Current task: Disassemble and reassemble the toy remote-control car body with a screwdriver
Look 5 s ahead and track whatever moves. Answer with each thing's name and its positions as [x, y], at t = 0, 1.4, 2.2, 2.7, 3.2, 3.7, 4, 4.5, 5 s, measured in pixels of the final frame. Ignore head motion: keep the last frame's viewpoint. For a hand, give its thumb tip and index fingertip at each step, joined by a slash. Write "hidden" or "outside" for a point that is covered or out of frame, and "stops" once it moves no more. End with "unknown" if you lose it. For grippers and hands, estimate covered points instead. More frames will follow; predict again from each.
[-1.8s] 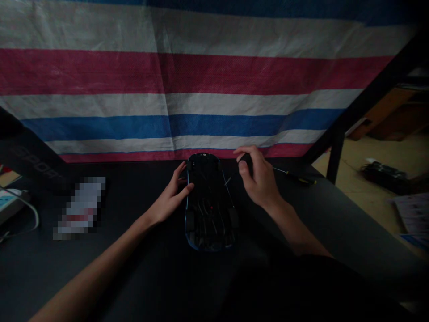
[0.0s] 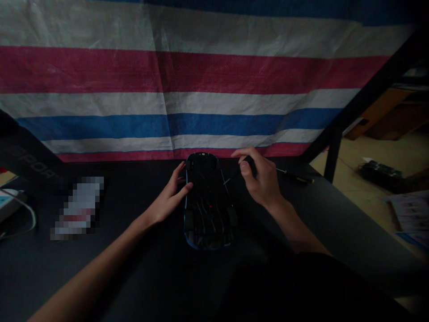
left hand: [193, 182]/[187, 161] [192, 182]/[186, 161] [192, 184]/[186, 163] [192, 184]/[186, 162] [192, 183]/[187, 163] [192, 184]/[187, 162] [208, 182]/[208, 167] [230, 195]/[225, 182] [230, 195]/[224, 184]
right hand: [240, 162]/[233, 162] [243, 158]/[234, 160] [240, 161]/[235, 161] [237, 160]/[234, 160] [241, 160]/[234, 159] [238, 160]/[233, 160] [237, 161]/[231, 157] [238, 156]/[231, 155] [231, 159]/[221, 158]

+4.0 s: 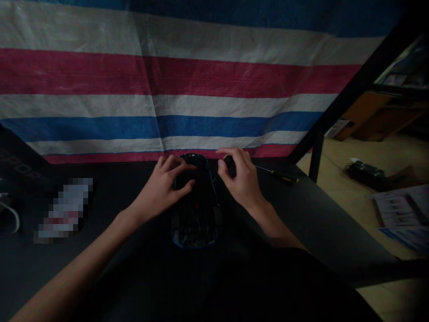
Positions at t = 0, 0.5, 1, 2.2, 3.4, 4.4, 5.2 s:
black-handled screwdriver: [226, 166] [230, 165] [222, 164] [225, 165] [227, 166] [221, 172] [218, 178]
left hand: [195, 183]/[196, 169] [217, 195]/[213, 183] [217, 196]/[212, 185] [217, 195]/[213, 185] stops
right hand: [222, 162]/[216, 159] [223, 158]/[217, 157] [216, 161]/[207, 160] [219, 157]/[216, 159] [223, 158]/[223, 162] [221, 173]/[217, 170] [214, 183]/[209, 182]

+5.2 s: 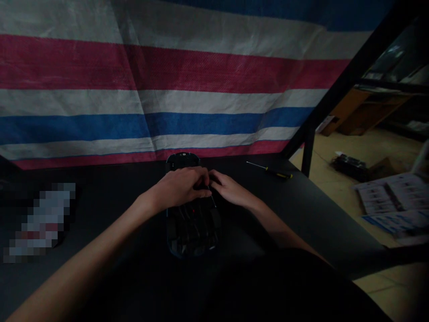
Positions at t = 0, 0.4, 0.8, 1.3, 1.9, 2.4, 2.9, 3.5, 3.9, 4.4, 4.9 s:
left hand: [210, 193]/[206, 187] [209, 194]/[205, 186] [210, 193]/[206, 188] [207, 186]/[206, 185] [202, 187]/[197, 193] [205, 185]/[204, 187] [203, 187]/[201, 192] [199, 186]/[199, 194] [206, 188]/[205, 195] unknown

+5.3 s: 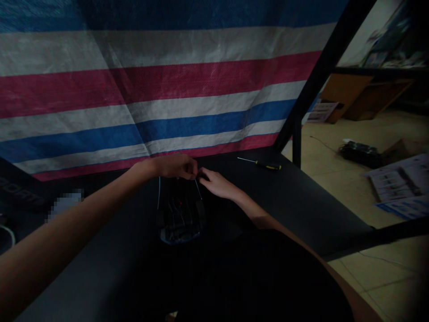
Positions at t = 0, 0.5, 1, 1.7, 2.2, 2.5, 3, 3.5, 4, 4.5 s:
black-handled screwdriver: [202, 175] [214, 171] [215, 166] [178, 164] [152, 169] [156, 170] [161, 170] [155, 172] stops
left hand: [194, 179]/[194, 179] [205, 181]/[209, 181] [168, 179]/[161, 165] [163, 185]/[164, 173] stops
right hand: [199, 180]/[194, 178] [214, 167]/[208, 165] [212, 164]/[209, 162] [169, 157]/[175, 163] [145, 174]/[145, 175] [149, 174]/[151, 175] [155, 170]/[156, 171] [147, 174]/[151, 171] [150, 175]/[148, 173] [151, 171]/[150, 170]

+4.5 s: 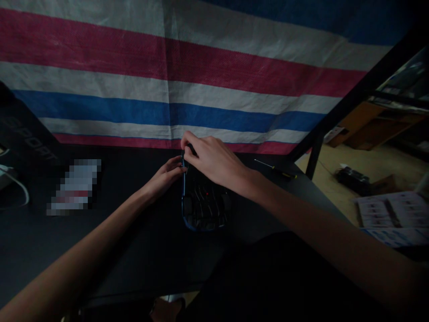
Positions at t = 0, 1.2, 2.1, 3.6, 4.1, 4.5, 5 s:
right hand: [187, 151]/[182, 150] [182, 154]/[180, 156] [184, 156]/[179, 152] stops

